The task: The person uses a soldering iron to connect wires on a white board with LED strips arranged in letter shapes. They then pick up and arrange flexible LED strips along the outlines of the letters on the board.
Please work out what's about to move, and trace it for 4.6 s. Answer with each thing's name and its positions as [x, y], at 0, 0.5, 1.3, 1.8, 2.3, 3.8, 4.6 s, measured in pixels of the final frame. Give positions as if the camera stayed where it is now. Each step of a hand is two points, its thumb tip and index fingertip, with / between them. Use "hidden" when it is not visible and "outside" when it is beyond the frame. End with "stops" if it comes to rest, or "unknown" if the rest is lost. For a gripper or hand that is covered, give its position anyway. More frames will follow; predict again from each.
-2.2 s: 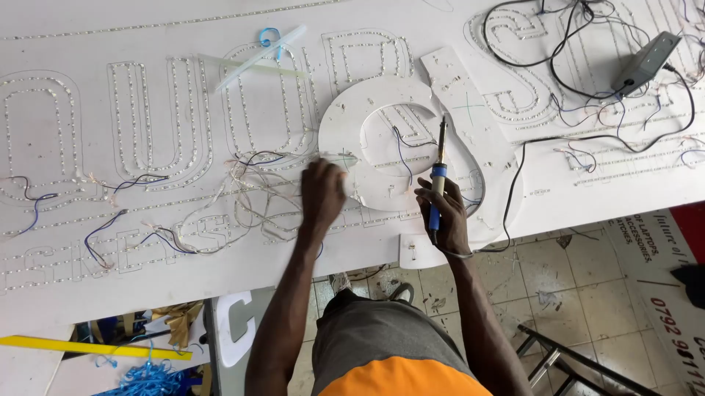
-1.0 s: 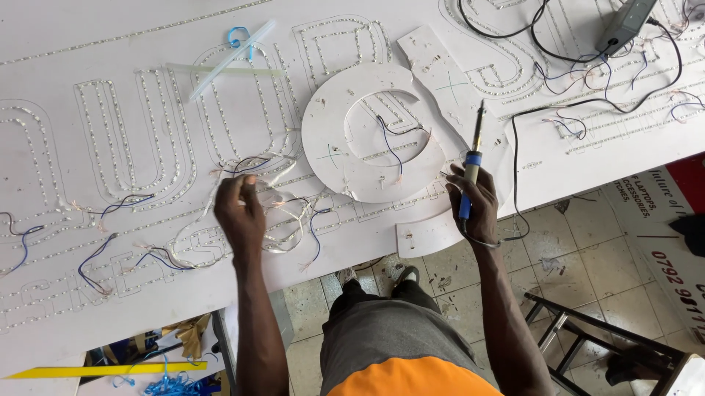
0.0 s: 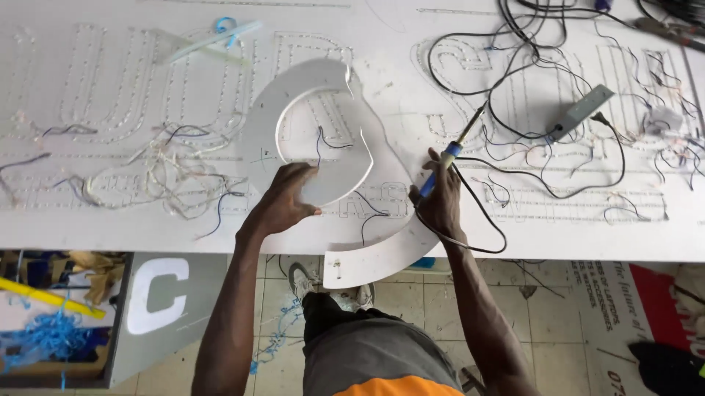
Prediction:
blue-handled soldering iron: [453, 151] [451, 104] [207, 160] [86, 245] [120, 253] [296, 182] [324, 176]
white C-shaped letter cutout: [262, 143] [285, 189] [141, 223] outside [56, 267] stops
white J-shaped letter cutout: [410, 154] [389, 125] [229, 176] [104, 238] [48, 301] stops
left hand: [320, 214]/[317, 168] [270, 201]/[253, 163] [145, 245]/[161, 243] [73, 357]/[85, 364] [145, 305]/[152, 298] [306, 183]/[326, 188] [264, 184]/[246, 156]
right hand: [411, 190]/[424, 170] [378, 162]/[413, 132] [178, 212]/[190, 202] [90, 288]/[90, 283] [128, 291]/[126, 284] [300, 235]/[321, 196] [308, 211]/[306, 202]

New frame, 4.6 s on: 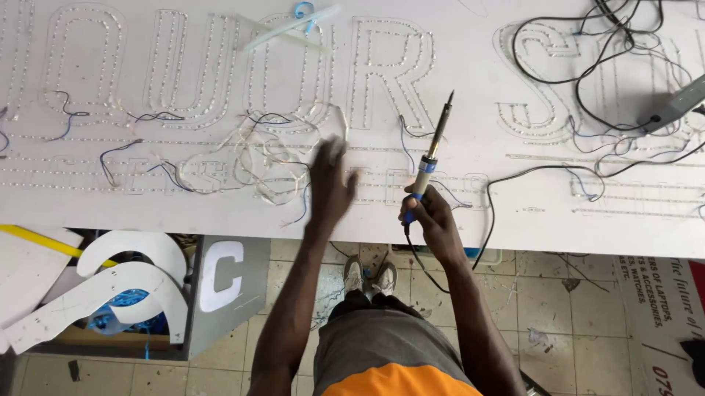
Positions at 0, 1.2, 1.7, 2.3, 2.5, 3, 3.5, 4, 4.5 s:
blue-handled soldering iron: [427, 165] outside outside outside outside outside outside outside outside
flexible white LED strip: [264, 160] outside outside [627, 178] [701, 155] [666, 156] [636, 166] [633, 168] [672, 168]
left hand: [356, 171]/[346, 143] outside outside outside outside outside outside outside outside
right hand: [411, 200]/[405, 191] outside outside outside outside outside outside outside outside

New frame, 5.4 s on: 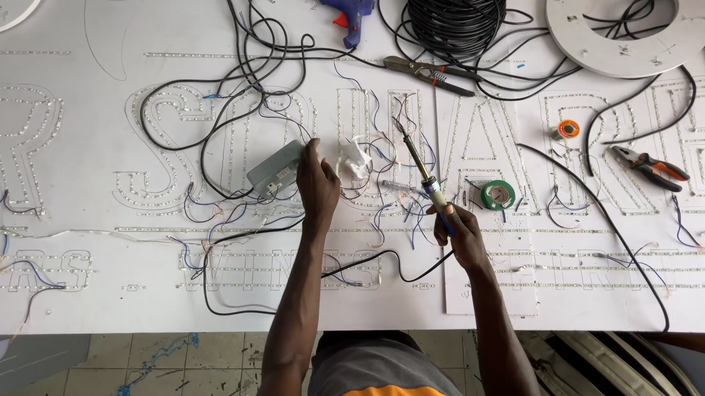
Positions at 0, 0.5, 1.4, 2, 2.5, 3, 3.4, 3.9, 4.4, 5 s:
blue-handled soldering iron: [431, 185] [436, 196] [405, 207] [412, 204] [404, 204] [442, 173] [427, 95] stops
flexible white LED strip: [182, 238] [185, 240] [188, 238] [185, 239] [186, 239] [185, 236] [185, 231] [185, 235] [165, 235] [89, 252]
crumpled white tissue: [355, 161] [358, 148] [366, 155] [354, 149] [357, 146] [351, 149] [352, 149] [362, 165] [377, 177] [315, 265]
left hand: [323, 161]/[319, 140] [350, 144]/[348, 148] [366, 163]/[369, 153] [351, 150]/[349, 149] [358, 157]/[355, 158] [344, 146]/[348, 140] [349, 146]/[354, 135] [359, 164]/[361, 146] [345, 193]/[344, 187] [282, 265]/[279, 254]
right hand: [450, 205]/[430, 212] [454, 216]/[433, 222] [427, 219]/[412, 237] [425, 227]/[417, 223] [415, 229]/[416, 221] [446, 200]/[439, 198] [427, 115]/[428, 120] [368, 169]/[365, 158] [383, 173]/[380, 164] [308, 266]/[309, 253]

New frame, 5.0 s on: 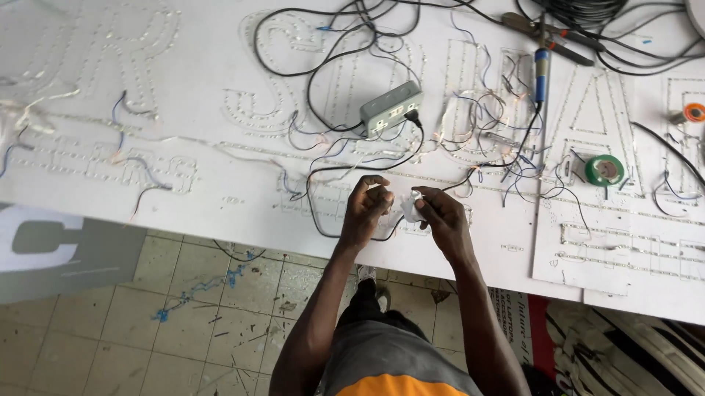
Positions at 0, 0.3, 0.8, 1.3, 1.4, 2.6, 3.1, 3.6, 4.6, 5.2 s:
flexible white LED strip: [220, 148] [190, 158] [186, 148] [150, 140] [152, 143] [115, 142] [27, 107] [66, 116] [104, 124] [39, 111]
crumpled white tissue: [411, 207] [380, 240] [366, 186] [389, 183] stops
left hand: [390, 197]/[388, 186] [360, 236]/[359, 228] [334, 194]/[338, 188] [314, 181]/[316, 180] [286, 182]/[290, 181] [79, 122]/[98, 112] outside/[25, 50] [53, 99]/[98, 82] [60, 118]/[58, 98] [25, 110]/[25, 107]
right hand: [417, 202]/[415, 191] [384, 239]/[380, 226] [377, 202]/[378, 180] [324, 181]/[327, 162] [331, 170]/[335, 150] [264, 93]/[268, 92] [92, 121]/[98, 96] [88, 107]/[92, 107] [167, 120]/[193, 105] [49, 124]/[52, 123]

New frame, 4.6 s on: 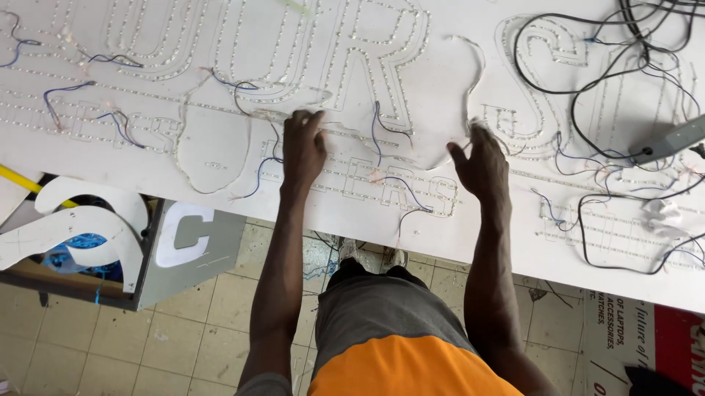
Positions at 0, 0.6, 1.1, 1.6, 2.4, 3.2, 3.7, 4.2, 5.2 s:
flexible white LED strip: [369, 143] [347, 136] [333, 130] [304, 142] [270, 125] [222, 57] outside [482, 55] [446, 86]
left hand: [318, 134]/[323, 113] [335, 135]/[340, 133] [310, 126]/[308, 98] [259, 134]/[262, 131] [227, 145]/[209, 114] [167, 29]/[170, 33] outside outside/[441, 7] [350, 23]/[347, 13]
right hand: [448, 143]/[468, 127] [352, 149]/[349, 147] [370, 144]/[360, 140] [361, 154]/[352, 152] [321, 115]/[310, 109] [280, 76]/[262, 71] [466, 18]/[456, 6] [607, 68]/[600, 56] [507, 135]/[503, 140]

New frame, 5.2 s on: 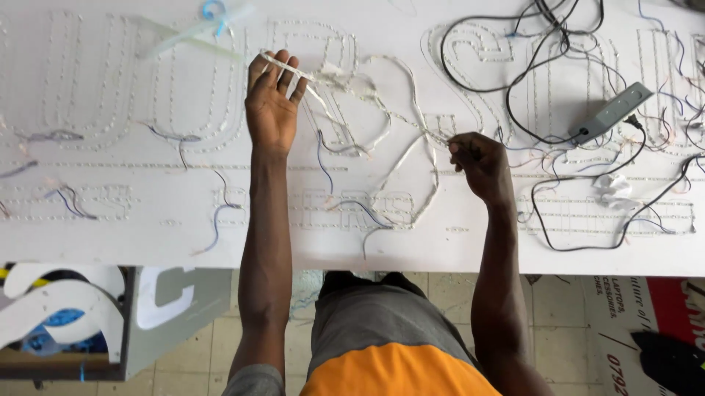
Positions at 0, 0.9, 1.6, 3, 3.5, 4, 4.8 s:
flexible white LED strip: [380, 110] [376, 134] [367, 140] [366, 135] [376, 106] [386, 89] [403, 116]
left hand: [273, 69]/[270, 59] [205, 66]/[215, 55] [260, 140]/[257, 132] [271, 125]/[271, 114] [213, 99]/[211, 85] [157, 32]/[184, 51] [137, 32]/[156, 68]
right hand: [450, 145]/[449, 149] [471, 164]/[466, 165] [290, 138]/[284, 122] [291, 132]/[283, 127] [440, 31]/[437, 23] [459, 104]/[483, 114] [594, 99]/[546, 104]

